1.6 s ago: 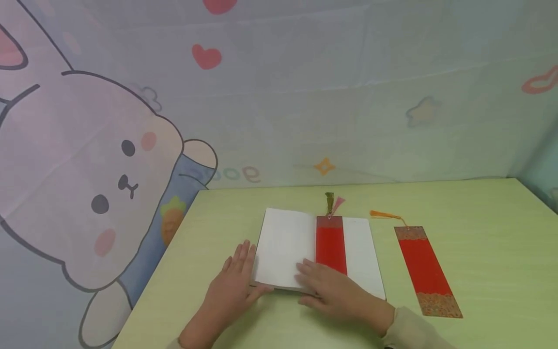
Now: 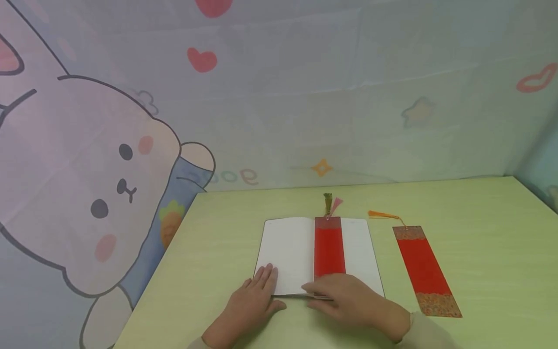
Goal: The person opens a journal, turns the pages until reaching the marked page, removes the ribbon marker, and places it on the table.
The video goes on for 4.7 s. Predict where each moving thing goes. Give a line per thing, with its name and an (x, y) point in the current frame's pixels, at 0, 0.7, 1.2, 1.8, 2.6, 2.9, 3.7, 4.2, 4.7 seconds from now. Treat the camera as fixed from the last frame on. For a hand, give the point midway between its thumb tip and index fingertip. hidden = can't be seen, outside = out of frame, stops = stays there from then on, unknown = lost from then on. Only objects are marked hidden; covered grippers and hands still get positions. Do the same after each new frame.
red bookmark with pink tassel: (330, 255) (330, 255) (330, 255) (327, 255) (329, 255) (330, 256) (347, 251) (360, 243) (372, 238)
right hand: (302, 290) (333, 241) (338, 240) (336, 242) (338, 242) (336, 242) (347, 230) (360, 224) (373, 220)

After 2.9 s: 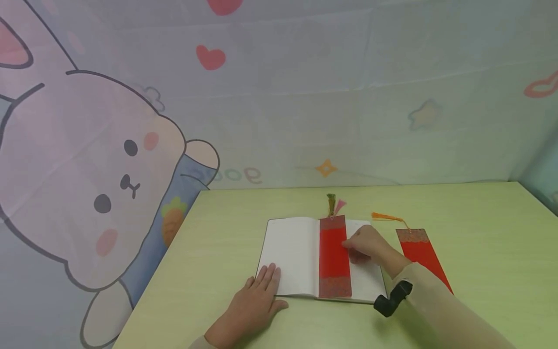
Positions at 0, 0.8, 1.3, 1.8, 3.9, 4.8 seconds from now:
red bookmark with pink tassel: (335, 256) (351, 251) (363, 244) (376, 239) (454, 238) (464, 245)
right hand: (339, 242) (350, 231) (364, 226) (377, 221) (449, 224) (460, 232)

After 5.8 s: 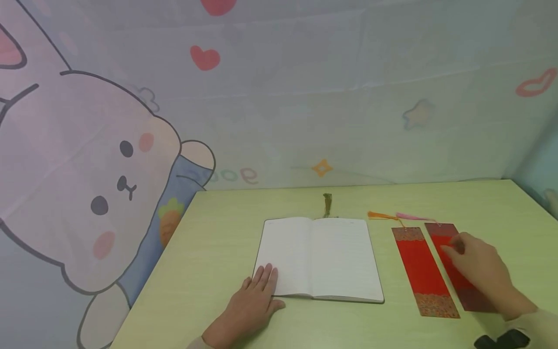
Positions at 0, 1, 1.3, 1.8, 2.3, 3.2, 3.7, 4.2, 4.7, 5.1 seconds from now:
right hand: (437, 246) (377, 262) (367, 267) (364, 273) (362, 263) (354, 251) (348, 242) (332, 240) (307, 252) (291, 274)

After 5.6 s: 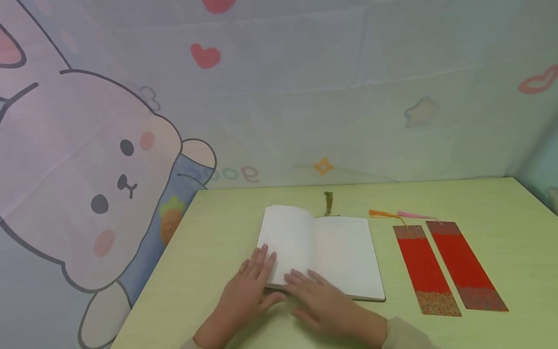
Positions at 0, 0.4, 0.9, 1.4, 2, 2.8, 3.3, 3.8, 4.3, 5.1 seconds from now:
left hand: (277, 268) (281, 277) (281, 282) unknown
right hand: (286, 290) (288, 301) (315, 288) (350, 270) (361, 267) (360, 258) (358, 248) (357, 266) (351, 249) (344, 239)

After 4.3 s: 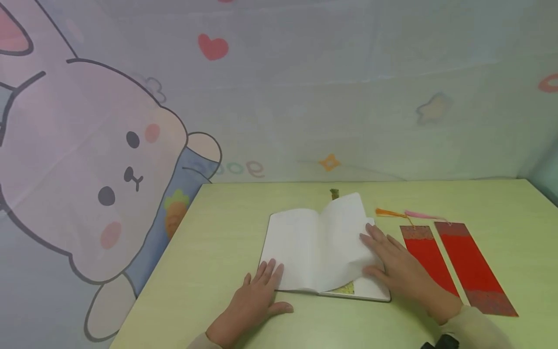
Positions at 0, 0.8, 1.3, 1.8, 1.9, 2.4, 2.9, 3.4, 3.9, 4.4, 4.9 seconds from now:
right hand: (356, 249) (350, 238) (336, 247) (314, 250) (310, 250) (290, 252) (276, 266) (269, 286) (278, 288) (317, 261) (340, 240)

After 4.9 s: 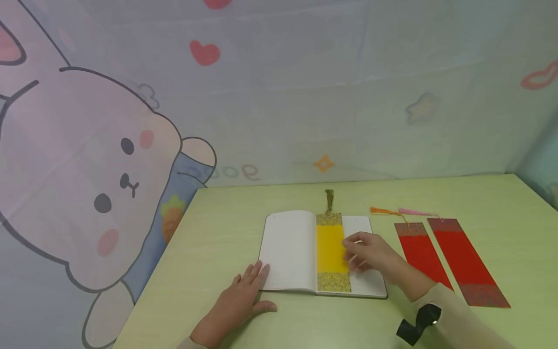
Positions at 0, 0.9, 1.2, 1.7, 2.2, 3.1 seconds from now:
yellow bookmark with green tassel: (332, 251) (330, 252) (328, 251) (327, 248) (340, 242) (368, 244)
right hand: (337, 240) (339, 228) (333, 233) (333, 232) (341, 226) (370, 223)

